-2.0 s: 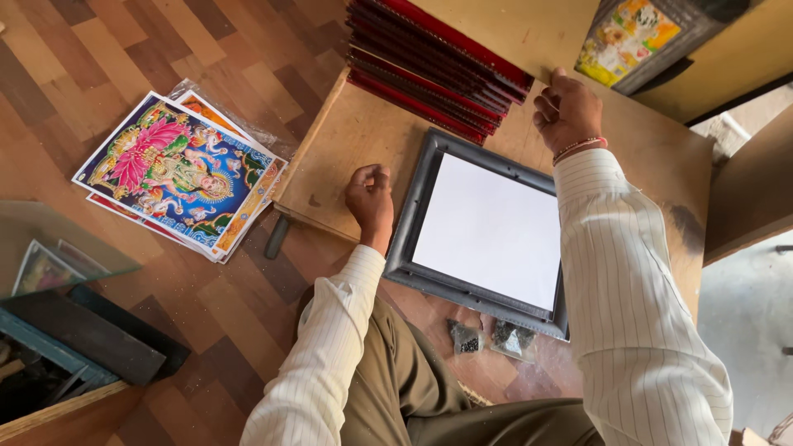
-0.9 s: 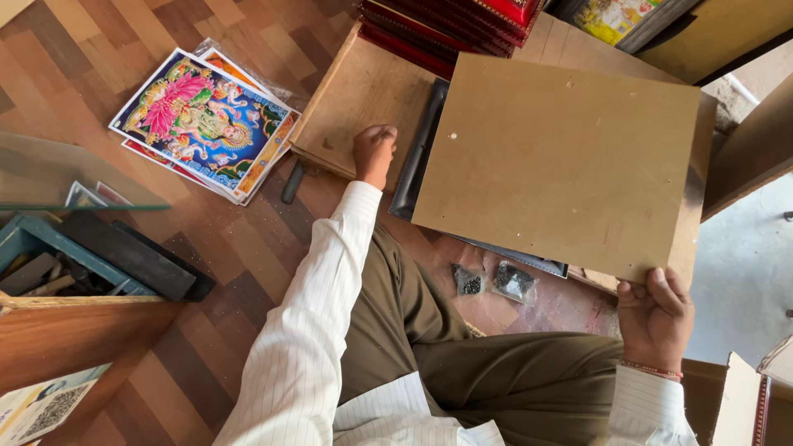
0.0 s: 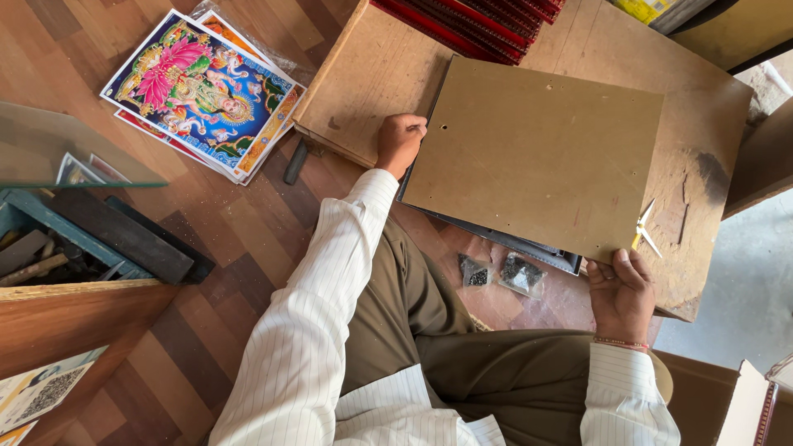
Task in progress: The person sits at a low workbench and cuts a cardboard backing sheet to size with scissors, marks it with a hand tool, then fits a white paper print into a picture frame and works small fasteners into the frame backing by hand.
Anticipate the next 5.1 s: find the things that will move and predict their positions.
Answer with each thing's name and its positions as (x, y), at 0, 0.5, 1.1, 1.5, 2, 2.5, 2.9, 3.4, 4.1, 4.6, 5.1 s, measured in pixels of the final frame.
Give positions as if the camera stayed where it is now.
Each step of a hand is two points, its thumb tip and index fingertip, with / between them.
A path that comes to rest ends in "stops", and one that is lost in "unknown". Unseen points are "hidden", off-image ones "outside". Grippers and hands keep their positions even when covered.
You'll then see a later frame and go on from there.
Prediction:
brown backing board: (535, 155) (526, 160) (514, 165) (517, 163) (507, 168) (504, 167) (502, 165) (501, 166) hidden hidden hidden
red and gold picture frame with print: (514, 244) (514, 244) hidden hidden hidden hidden hidden hidden (601, 208) (569, 297) (584, 308)
left hand: (423, 126)/(425, 121) (432, 137)/(424, 125) (432, 143)/(419, 124) (432, 144)/(419, 126) (429, 146)/(415, 126) (430, 145)/(415, 121) (421, 151)/(421, 122) (437, 153)/(408, 119) (469, 144)/(455, 111) (429, 216)/(434, 187) (432, 240)/(427, 207)
right hand: (624, 252)/(616, 244) (605, 255)/(601, 249) (582, 257)/(586, 253) (579, 258)/(591, 247) (566, 259)/(584, 250) (553, 254)/(585, 239) (513, 208)/(549, 168) (558, 214)/(584, 207) (675, 259)/(726, 260) (697, 362)/(718, 363) (722, 376)/(746, 379)

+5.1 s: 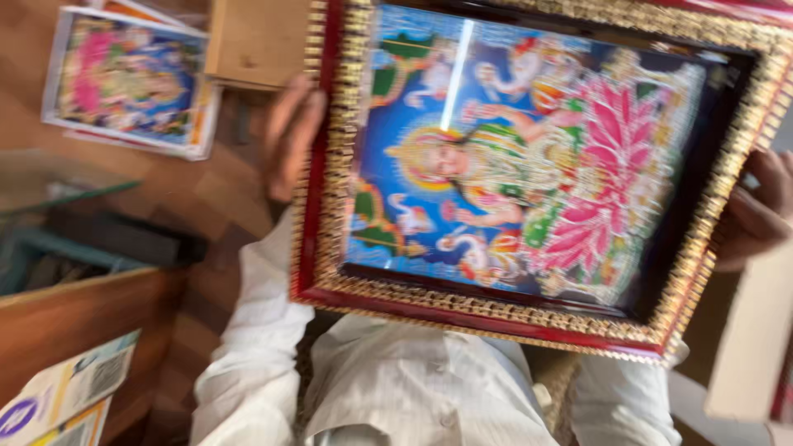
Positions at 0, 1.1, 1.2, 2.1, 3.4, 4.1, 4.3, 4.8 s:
brown backing board: hidden (471, 33) (464, 32) (458, 50) (444, 10) (455, 12) stops
left hand: (331, 140)/(302, 104) (372, 51)/(353, 46) (372, 47)/(353, 44) (437, 89)/(446, 65) (441, 85)/(442, 61) (417, 141)/(437, 80) (427, 122)/(450, 68) (441, 92)/(453, 70)
right hand: (722, 187)/(757, 181) (562, 78)/(573, 73) (554, 71)/(570, 64) (549, 42)/(586, 27) (463, 189)/(464, 192) (478, 134)/(479, 130) (483, 129)/(482, 124) (481, 119)/(479, 109)

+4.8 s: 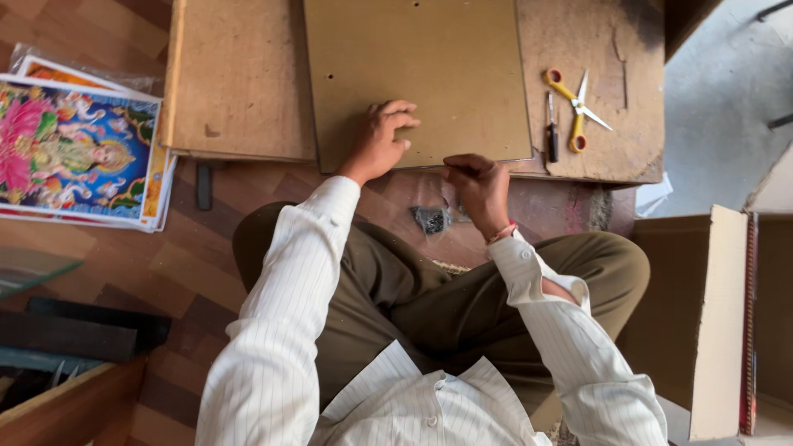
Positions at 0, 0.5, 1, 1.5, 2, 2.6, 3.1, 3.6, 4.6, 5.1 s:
black-handled screwdriver: (551, 130) (551, 130) (551, 130) (551, 130) (551, 130) (551, 130) (551, 130) (551, 130) (486, 141) (457, 137)
left hand: (408, 144)/(418, 124) (409, 148)/(413, 141) (404, 158)/(408, 153) (412, 152)/(413, 147) (409, 152)/(412, 146) (409, 156)/(412, 152) (413, 151)/(413, 146) (413, 143)/(414, 140) (416, 147)/(414, 143) (411, 140)/(413, 137)
right hand: (449, 170)/(446, 160) (439, 165)/(440, 151) (440, 174)/(439, 163) (437, 174)/(436, 163) (434, 173)/(435, 163) (435, 173)/(435, 164) (441, 179)/(439, 166) (538, 152)/(555, 153) (491, 140)/(501, 122) (463, 138)/(473, 106)

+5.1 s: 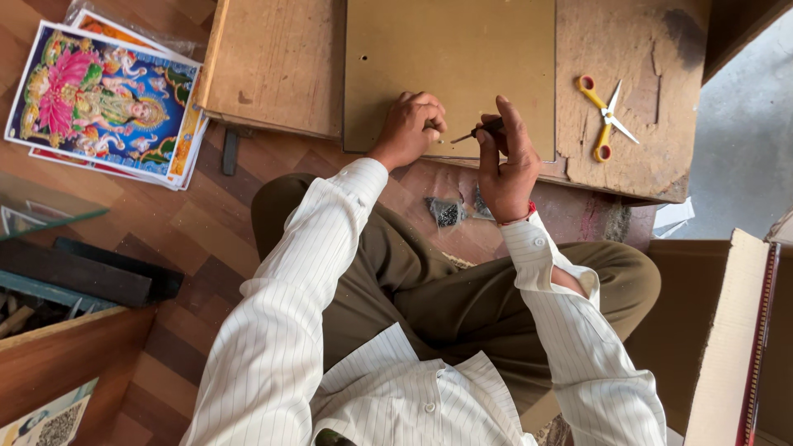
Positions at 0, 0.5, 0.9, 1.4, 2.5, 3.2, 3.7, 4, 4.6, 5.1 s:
black-handled screwdriver: (481, 131) (473, 133) (467, 134) (475, 126) (459, 124) (464, 114) (464, 111) (461, 116) (463, 112) (468, 117)
left hand: (435, 132)/(437, 129) (438, 139)/(438, 136) (438, 139)/(439, 138) (447, 140)/(451, 134) (450, 142)/(450, 138) (456, 138)/(448, 133) stops
right hand: (487, 133)/(501, 101) (473, 134)/(490, 107) (469, 134)/(487, 108) (463, 122)/(484, 106) (462, 115)/(469, 94) (456, 113)/(464, 96) (460, 112)/(467, 93) (462, 114)/(462, 92) (459, 117)/(468, 97) (453, 116)/(466, 106)

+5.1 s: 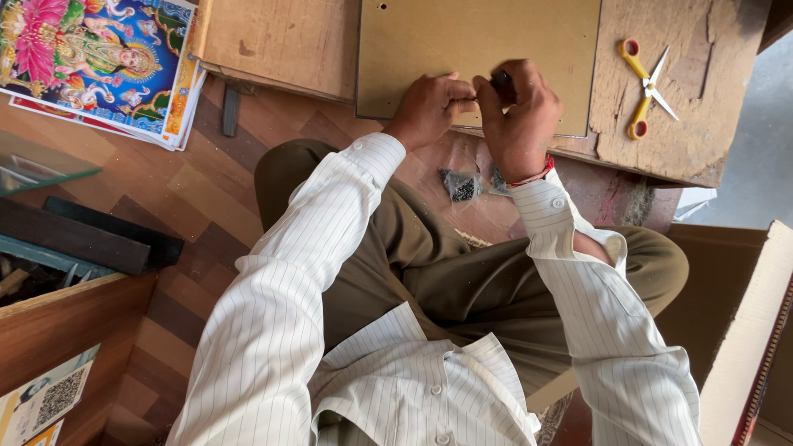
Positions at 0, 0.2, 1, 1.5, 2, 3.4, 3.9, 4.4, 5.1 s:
brown backing board: (477, 40) (477, 40) (477, 40) (477, 40) (477, 40) (477, 40) (478, 29) (424, 35) (420, 33)
black-handled screwdriver: (498, 82) (492, 77) (491, 79) (496, 85) (490, 84) (504, 84) (607, 124) (538, 124) (555, 108)
left hand: (479, 103)/(471, 101) (479, 102)/(470, 103) (482, 107)/(476, 101) (483, 106)/(471, 106) (481, 105)/(472, 101) (472, 104)/(476, 94) (375, 47)/(347, 21) (310, 30)/outside (458, 116)/(462, 95)
right hand: (480, 80)/(496, 69) (489, 78)/(494, 43) (484, 82)/(491, 71) (493, 85)/(498, 74) (490, 81)/(493, 60) (510, 68)/(527, 76) (585, 119)/(586, 128) (515, 128)/(520, 130) (524, 141)/(519, 140)

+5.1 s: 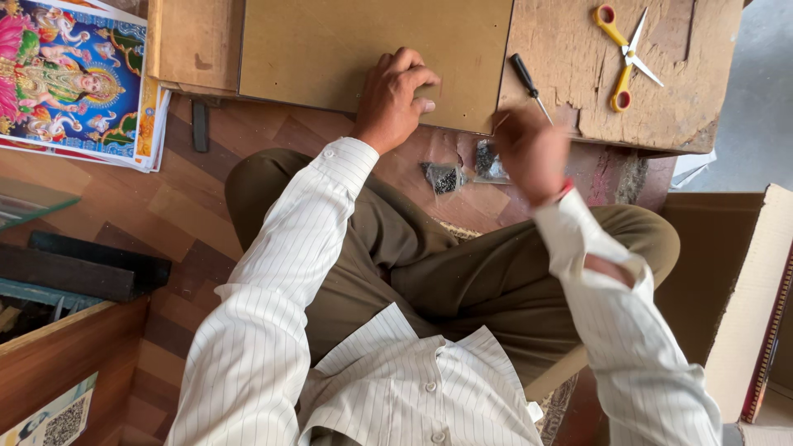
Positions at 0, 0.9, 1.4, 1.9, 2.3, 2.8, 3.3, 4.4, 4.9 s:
left hand: (432, 106)/(434, 84) (431, 104)/(430, 88) (449, 122)/(445, 122) (458, 149)/(456, 138) (454, 150)/(457, 146) (449, 147)/(453, 153) (454, 140)/(456, 150) (445, 113)/(442, 112) (445, 110)/(444, 113)
right hand: (503, 124)/(497, 123) (449, 186)/(452, 188) (451, 184)/(454, 182) (469, 166)/(464, 168) (472, 149)/(467, 155) (464, 155)/(462, 148) (464, 149)/(461, 140) (476, 115)/(475, 112) (480, 114)/(479, 105)

